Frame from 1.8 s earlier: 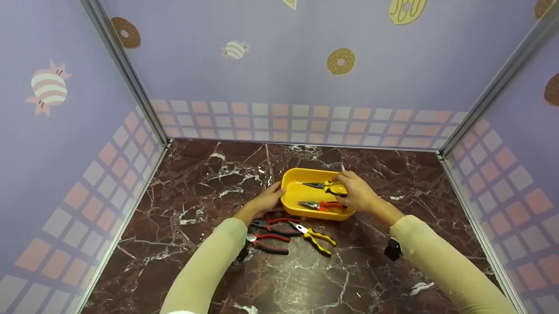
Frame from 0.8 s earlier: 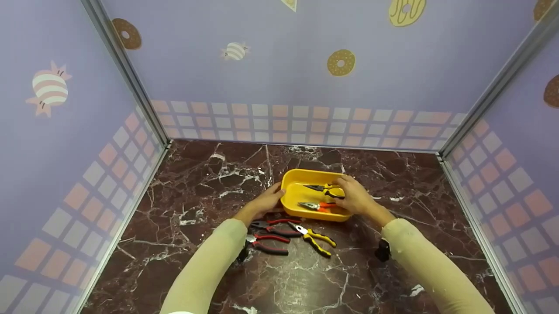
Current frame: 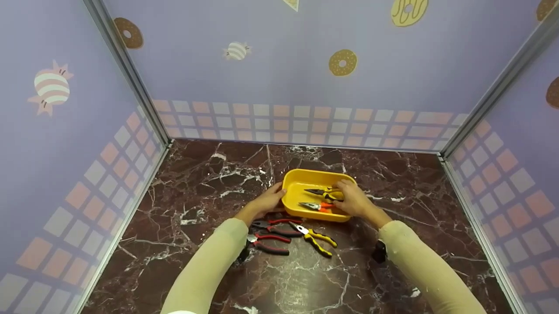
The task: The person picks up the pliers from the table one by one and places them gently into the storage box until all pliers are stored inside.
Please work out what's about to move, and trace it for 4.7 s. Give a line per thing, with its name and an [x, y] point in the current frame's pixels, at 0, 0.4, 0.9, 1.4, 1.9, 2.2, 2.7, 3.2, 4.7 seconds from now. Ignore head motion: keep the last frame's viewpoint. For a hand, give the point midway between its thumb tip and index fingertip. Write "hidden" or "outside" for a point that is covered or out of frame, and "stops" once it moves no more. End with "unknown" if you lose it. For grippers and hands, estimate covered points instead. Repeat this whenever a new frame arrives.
right hand: [330, 192] [329, 193] [327, 194] [327, 195] [325, 193] [326, 190] [324, 190] [320, 192] [315, 210]

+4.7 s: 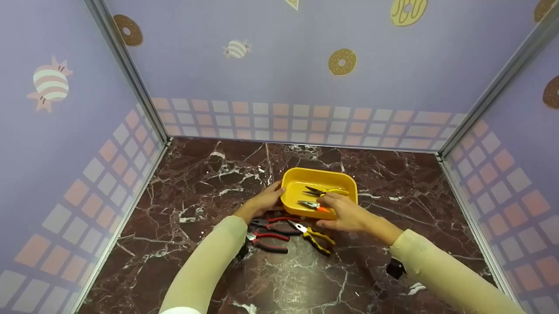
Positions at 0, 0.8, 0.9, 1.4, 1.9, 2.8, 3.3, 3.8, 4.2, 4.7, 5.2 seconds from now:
right hand: [313, 209] [311, 222] [310, 224] [308, 232] [306, 234] [312, 235] [313, 235] stops

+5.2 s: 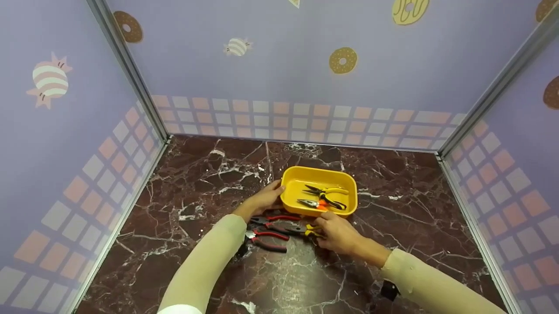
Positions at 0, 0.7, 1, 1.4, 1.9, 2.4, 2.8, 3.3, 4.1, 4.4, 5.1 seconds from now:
yellow and black combination pliers: [313, 231] [312, 224] [314, 218] [316, 217] [317, 215] [319, 211] [320, 208] [323, 205] [325, 196] stops
right hand: [314, 230] [313, 222] [315, 217] [317, 214] [319, 212] [320, 209] [322, 206] [324, 201] [325, 194] stops

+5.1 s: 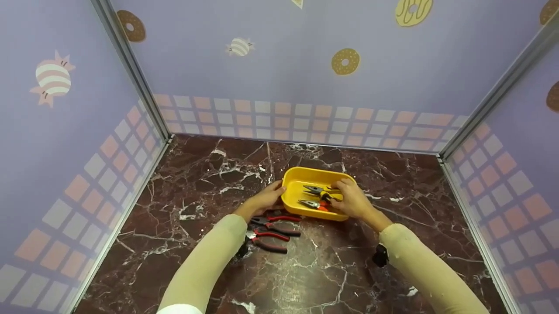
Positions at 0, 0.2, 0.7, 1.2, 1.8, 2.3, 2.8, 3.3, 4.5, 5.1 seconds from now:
right hand: [328, 191] [327, 191] [326, 193] [325, 191] [325, 191] [325, 191] [325, 191] [324, 190] [301, 197] [292, 206]

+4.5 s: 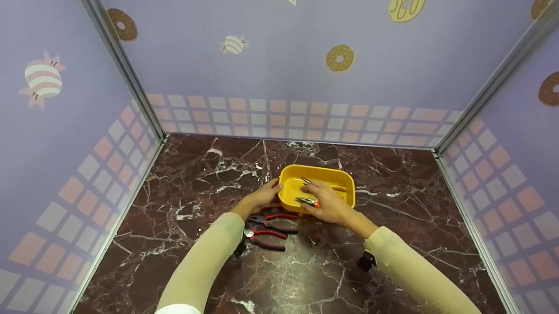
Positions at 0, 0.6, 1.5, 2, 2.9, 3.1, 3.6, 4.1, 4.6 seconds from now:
right hand: [298, 195] [289, 204] [281, 216] [278, 217] [276, 217] [277, 217] [279, 220] stops

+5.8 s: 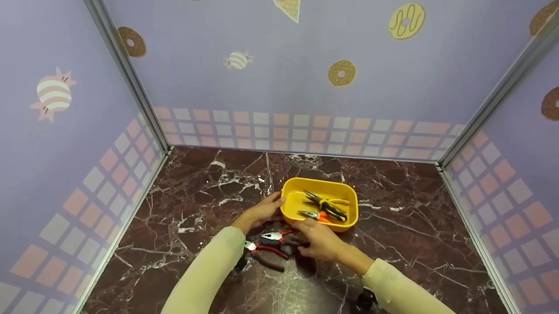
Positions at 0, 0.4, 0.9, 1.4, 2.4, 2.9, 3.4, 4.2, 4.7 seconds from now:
red and black combination pliers: [286, 238] [291, 234] [294, 229] [300, 220] [313, 207] stops
right hand: [292, 234] [296, 231] [299, 226] [305, 218] [317, 205] [319, 202] [317, 202] stops

